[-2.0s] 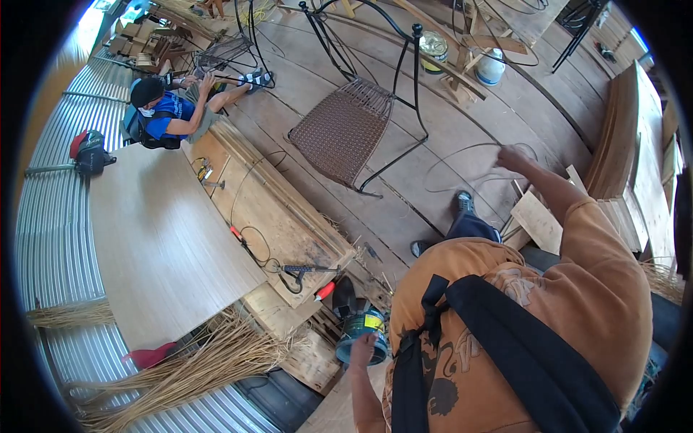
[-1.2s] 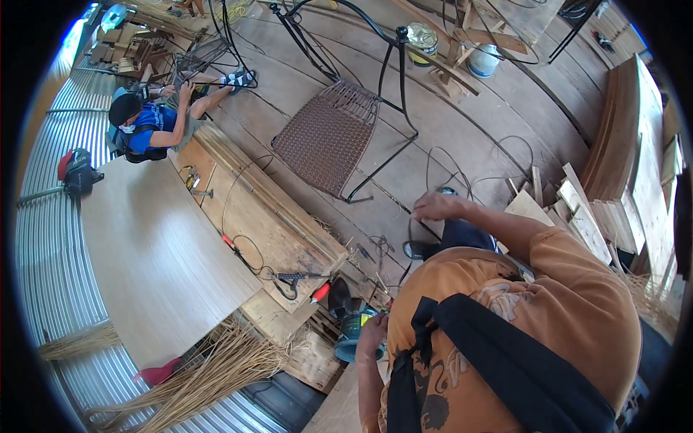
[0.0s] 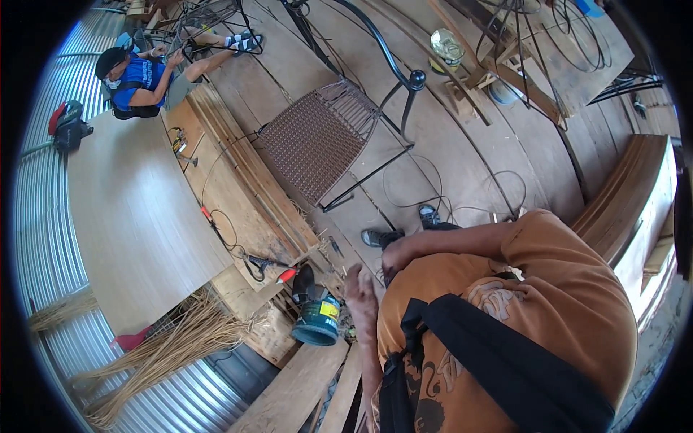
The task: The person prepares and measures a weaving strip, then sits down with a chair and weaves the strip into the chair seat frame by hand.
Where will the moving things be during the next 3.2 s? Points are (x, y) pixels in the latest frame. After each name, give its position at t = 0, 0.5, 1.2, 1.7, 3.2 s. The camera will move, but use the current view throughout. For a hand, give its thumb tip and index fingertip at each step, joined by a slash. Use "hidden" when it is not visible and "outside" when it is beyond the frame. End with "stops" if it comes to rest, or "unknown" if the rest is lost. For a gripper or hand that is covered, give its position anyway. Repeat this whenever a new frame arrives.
long brown weaving strip: (439, 195) (415, 199) (452, 186) (433, 208) (376, 278)
left hand: (366, 275)/(361, 270) (376, 298)/(374, 303) (382, 326)/(381, 326) (363, 329)/(359, 329) (363, 298)/(357, 292)
right hand: (390, 276)/(392, 272) (434, 205)/(422, 190) (481, 195)/(477, 178) (461, 169)/(458, 169) (391, 262)/(394, 255)

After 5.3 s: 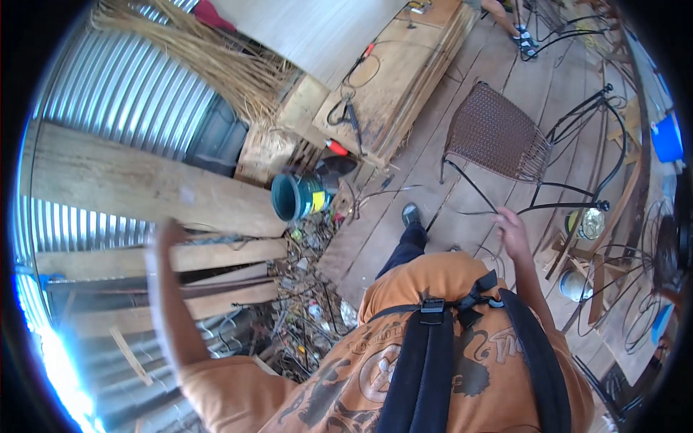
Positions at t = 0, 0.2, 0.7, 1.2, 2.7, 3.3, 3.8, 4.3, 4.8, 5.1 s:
long brown weaving strip: (417, 187) (400, 225) (374, 227) (314, 281) (408, 237) (359, 226) (318, 245) (320, 238) (329, 273) (476, 220)
left hand: (199, 244)/(189, 227) (324, 242)/(315, 224) (267, 202)/(273, 206) (154, 238)/(160, 250) (240, 222)/(252, 221) (206, 210)/(212, 213) (109, 214)/(114, 215) (108, 200)/(113, 199) (105, 212)/(111, 209) (309, 197)/(315, 200)
right hand: (502, 221)/(501, 212) (446, 220)/(439, 212) (484, 247)/(487, 248) (522, 262)/(525, 259) (453, 220)/(456, 227) (492, 236)/(498, 242) (512, 262)/(508, 266) (529, 278)/(526, 283) (470, 262)/(474, 262) (527, 287)/(537, 275)

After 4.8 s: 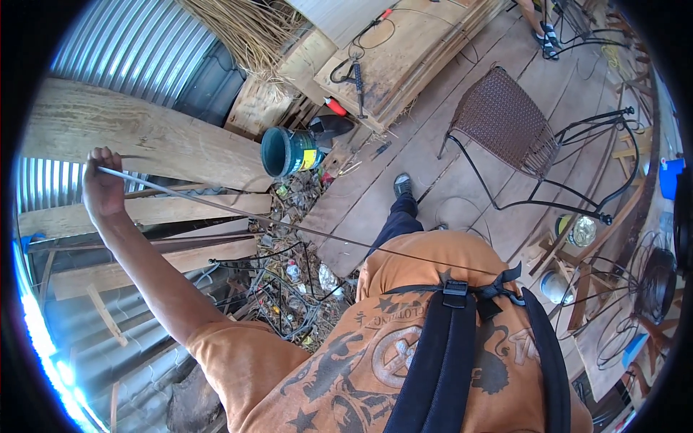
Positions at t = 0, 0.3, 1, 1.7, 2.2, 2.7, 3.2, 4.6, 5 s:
long brown weaving strip: (314, 233) (476, 202) (506, 266) (505, 266) (497, 263) (481, 258) (510, 276) (485, 215) (499, 222)
left hand: (95, 156)/(100, 153) (304, 151)/(310, 154) (419, 189)/(419, 190) (383, 152)/(385, 151) (385, 144)/(388, 152) (323, 118)/(329, 122) (441, 193)/(443, 196) (395, 97)/(400, 96) (396, 115)/(395, 116)
right hand: (464, 245)/(467, 246) (517, 283)/(529, 272) (449, 230)/(442, 229) (483, 300)/(489, 296) (457, 259)/(458, 258) (486, 336)/(485, 339) (443, 210)/(433, 210) (441, 193)/(445, 190) (451, 171)/(451, 174)

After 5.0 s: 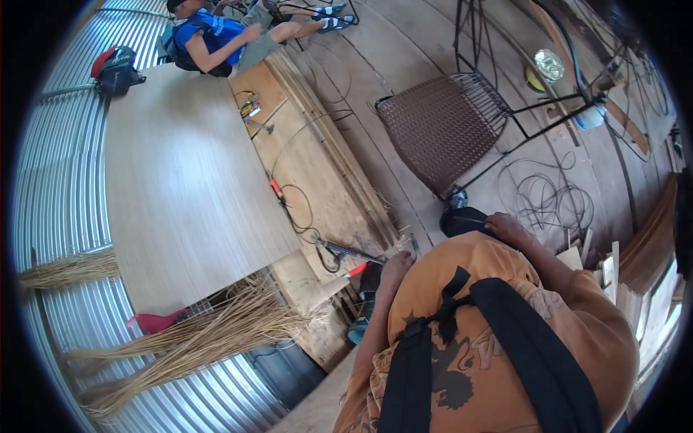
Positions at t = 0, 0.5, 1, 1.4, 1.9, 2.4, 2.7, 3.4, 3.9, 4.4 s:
long brown weaving strip: (547, 200) (533, 184) (542, 155) (549, 173) (519, 172) (509, 169) (502, 187) (490, 189) (494, 204) (490, 208)
metal chair with brown woven panel: (460, 119) (460, 119) (460, 119) (460, 119) (456, 117) (436, 117) (427, 121) (430, 137) (447, 153) (443, 154)
left hand: (411, 257)/(409, 253) (376, 211)/(374, 213) (328, 163)/(320, 174) (367, 129)/(362, 131) (449, 71)/(453, 88) (422, 78)/(430, 89) (400, 85)/(411, 94) (400, 111)/(416, 120) (422, 125)/(434, 133) (417, 130)/(429, 133)
right hand: (485, 227)/(486, 225) (468, 214)/(472, 218) (402, 241)/(404, 238) (425, 219)/(420, 226) (448, 209)/(448, 209) (454, 204)/(456, 206) (459, 197)/(460, 198) (382, 198)/(384, 199) (404, 216)/(406, 217) (409, 221)/(413, 224)

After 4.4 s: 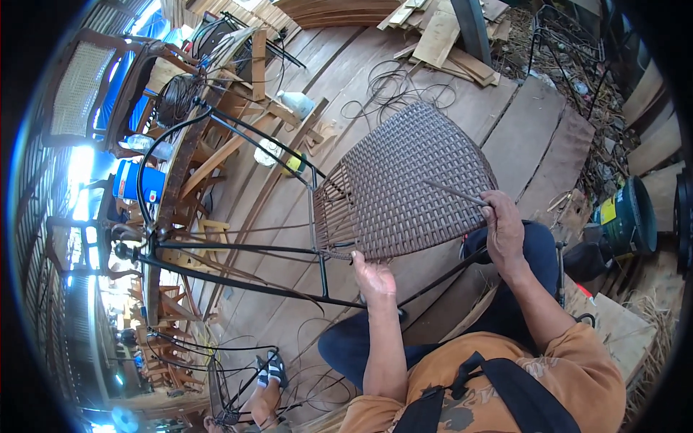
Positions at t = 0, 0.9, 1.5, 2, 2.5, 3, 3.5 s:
long brown weaving strip: (392, 92) (347, 135) (450, 218) (455, 218) (340, 133) (345, 128) (371, 107)
metal chair with brown woven panel: (374, 200) (369, 221) (370, 224) (360, 224) (350, 205) (343, 220) (350, 214)
left hand: (355, 249)/(360, 236) (333, 289)/(351, 293) (325, 276)/(348, 272) (329, 280)/(347, 285) (312, 271)/(330, 278) (304, 311)/(325, 314) (306, 314)/(326, 318)
right hand: (486, 207)/(488, 198) (498, 183)/(500, 175) (503, 155)/(503, 151) (500, 159)/(499, 155) (479, 145)/(481, 138) (452, 152)/(455, 147) (439, 36)/(445, 35)

